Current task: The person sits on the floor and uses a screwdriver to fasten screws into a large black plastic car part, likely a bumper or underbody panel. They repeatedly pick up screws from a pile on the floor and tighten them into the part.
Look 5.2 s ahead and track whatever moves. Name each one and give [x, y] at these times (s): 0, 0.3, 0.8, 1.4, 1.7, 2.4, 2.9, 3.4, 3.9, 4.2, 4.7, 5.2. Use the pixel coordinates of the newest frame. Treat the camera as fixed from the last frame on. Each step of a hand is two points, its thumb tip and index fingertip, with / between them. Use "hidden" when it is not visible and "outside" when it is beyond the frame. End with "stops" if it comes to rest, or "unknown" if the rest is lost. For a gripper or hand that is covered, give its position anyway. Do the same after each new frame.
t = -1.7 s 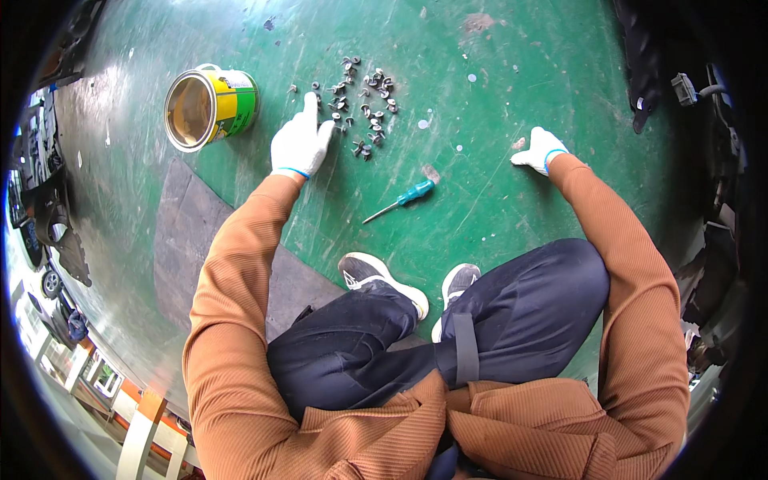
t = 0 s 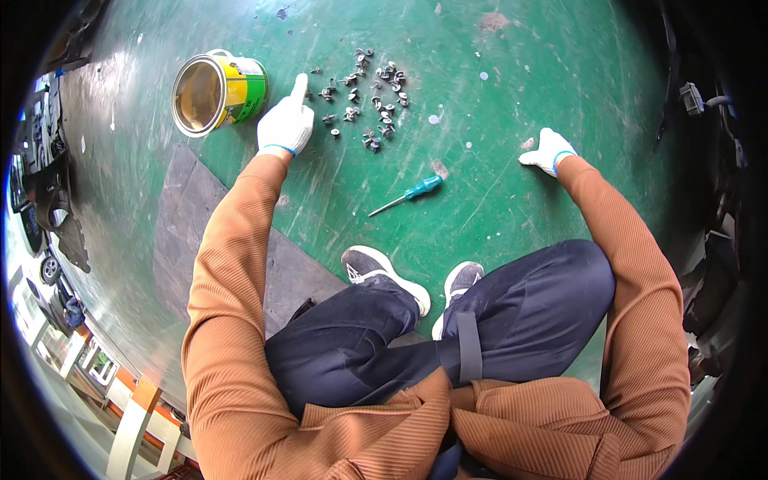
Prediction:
left hand: [305, 105]/[305, 75] [290, 118]/[282, 93] [320, 66]/[307, 66] [270, 106]/[274, 107] [305, 123]/[307, 124] [342, 107]/[338, 102] [372, 142]/[378, 126] [366, 119]/[372, 103] [382, 105]/[392, 75] [371, 94]/[374, 72] [382, 79]/[374, 78] [355, 92]/[353, 95]

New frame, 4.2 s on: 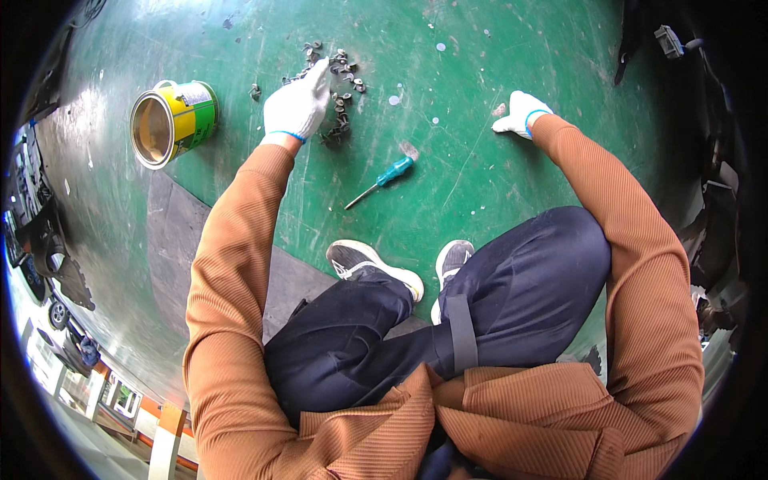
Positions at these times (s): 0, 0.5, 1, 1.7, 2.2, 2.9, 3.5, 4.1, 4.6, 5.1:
black plastic push clip: [256, 91] [256, 91] [256, 91] [256, 91] [256, 90] [264, 71] [273, 54] stops
left hand: [327, 87]/[327, 65] [336, 70]/[329, 70] [307, 88]/[307, 92] [302, 82]/[297, 69] [256, 89]/[251, 89] [277, 75]/[276, 71] [268, 87]/[269, 76] [267, 92]/[270, 83] [275, 116]/[276, 107] [250, 223]/[256, 212]

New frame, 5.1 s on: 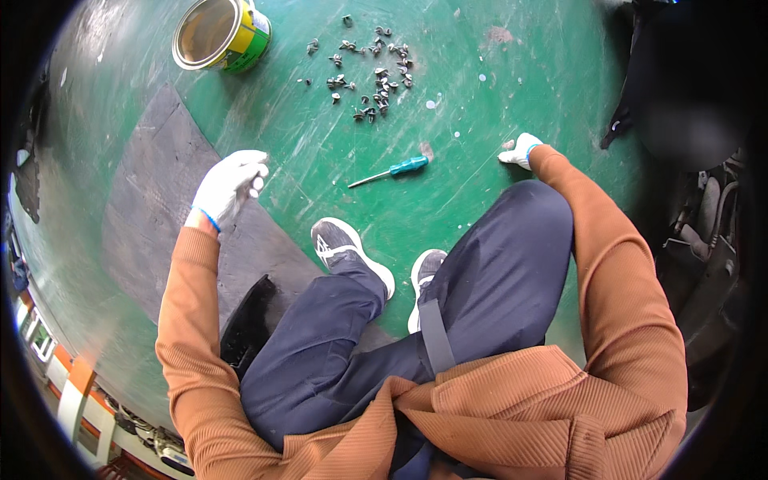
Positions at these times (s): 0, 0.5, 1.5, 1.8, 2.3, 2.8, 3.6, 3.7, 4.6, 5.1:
teal-handled screwdriver: [391, 172] [391, 172] [391, 172] [391, 172] [386, 166] [279, 357] [309, 431] [325, 424] [355, 395] [327, 385]
small metal screw with washer: hidden hidden hidden hidden hidden hidden hidden hidden [345, 388] [325, 384]
left hand: [256, 164]/[264, 156] [175, 155]/[191, 141] [283, 245]/[298, 238] [306, 242]/[315, 237] [301, 268]/[305, 260] [266, 361]/[264, 357] [303, 432]/[300, 428] [318, 420]/[316, 417] [346, 381]/[346, 376] [324, 380]/[330, 373]
right hand: [499, 158]/[505, 148] [377, 68]/[380, 63] [311, 224]/[312, 212] [318, 254]/[325, 240] [393, 169]/[400, 164] [293, 356]/[283, 346] [317, 429]/[305, 421] [328, 423]/[319, 414] [353, 399]/[355, 394] [327, 390]/[324, 376]

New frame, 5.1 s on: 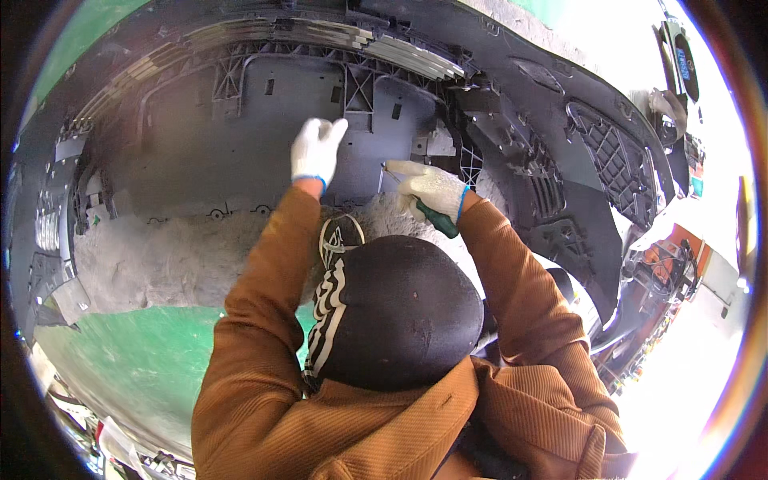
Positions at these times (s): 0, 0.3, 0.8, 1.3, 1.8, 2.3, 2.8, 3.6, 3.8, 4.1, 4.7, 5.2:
teal-handled screwdriver: [420, 206] [412, 196] [402, 161] [389, 135] [374, 124] [371, 125] [370, 116] [354, 115] [378, 122] [362, 127] [373, 125] [366, 127]
small metal screw with washer: [384, 164] [373, 161] [368, 135] [360, 130] [357, 130] [356, 126] [351, 127] [355, 127] [356, 127] [352, 129] [358, 129] [349, 129]
left hand: [348, 124]/[334, 131] [352, 113]/[333, 109] [353, 114]/[336, 112] [355, 111]/[339, 115] [359, 114]/[346, 114] [358, 112]/[346, 114] [359, 109]/[347, 111] [356, 111]/[346, 111] [358, 109]/[348, 109] stops
right hand: [406, 192]/[389, 168] [398, 184]/[380, 168] [386, 150]/[370, 138] [375, 134]/[360, 130] [381, 136]/[381, 139] [362, 125]/[365, 132] [386, 128]/[378, 121] [384, 127]/[382, 121] [387, 129]/[390, 131] [386, 132]/[385, 130] [393, 136]/[391, 133] [376, 138]/[375, 140]

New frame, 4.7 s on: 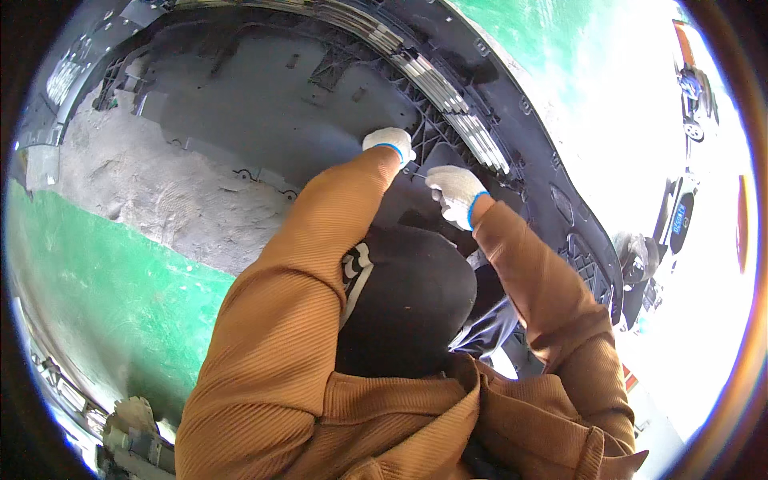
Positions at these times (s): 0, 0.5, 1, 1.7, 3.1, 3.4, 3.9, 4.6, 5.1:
teal-handled screwdriver: [426, 179] [427, 182] [424, 178] [428, 174] [427, 178] [433, 178] [420, 151] [429, 159] [291, 106]
left hand: [411, 155]/[399, 148] [411, 155]/[401, 147] [411, 155]/[399, 150] [411, 155]/[399, 148] [408, 153]/[395, 148] [365, 178]/[354, 186] [321, 290]/[313, 284] [112, 151]/[112, 157] [200, 79]/[194, 88]
right hand: [430, 192]/[428, 189] [422, 190]/[418, 190] [431, 191]/[426, 190] [414, 186]/[413, 185] [429, 173]/[429, 176] [433, 185]/[429, 179] [426, 166]/[422, 162] [447, 174]/[450, 168] [292, 111]/[297, 107]

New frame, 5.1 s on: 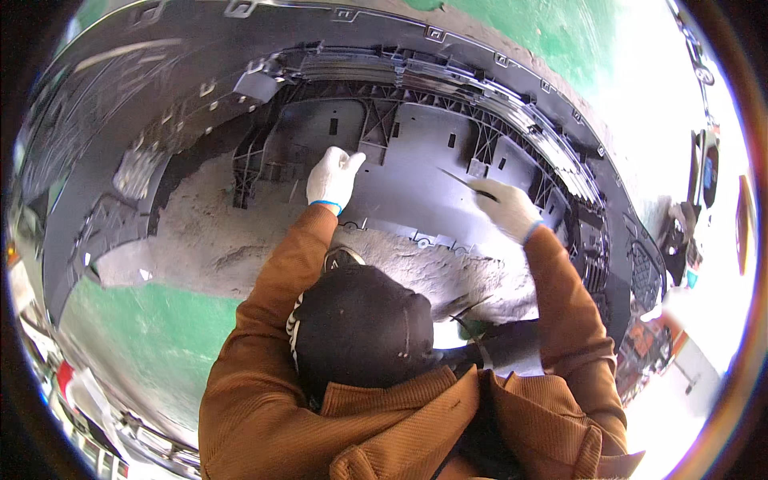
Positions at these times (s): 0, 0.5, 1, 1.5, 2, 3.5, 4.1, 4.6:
teal-handled screwdriver: [474, 190] [394, 165] [401, 165] [396, 166] [400, 181] [383, 216] [388, 218] [412, 259]
small dark screw: hidden hidden hidden hidden [350, 184] [350, 200] [353, 203] [375, 215]
left hand: [360, 157]/[345, 163] [361, 155]/[347, 161] [359, 149]/[345, 156] [328, 172]/[331, 169] [341, 186]/[344, 175] [338, 194]/[342, 188] [340, 197]/[344, 190] [366, 210]/[369, 208]
right hand: [482, 198]/[474, 188] [399, 183]/[396, 174] [411, 174]/[404, 167] [405, 178]/[401, 170] [410, 193]/[402, 181] [400, 230]/[390, 217] [398, 227]/[386, 213] [396, 240]/[375, 222]

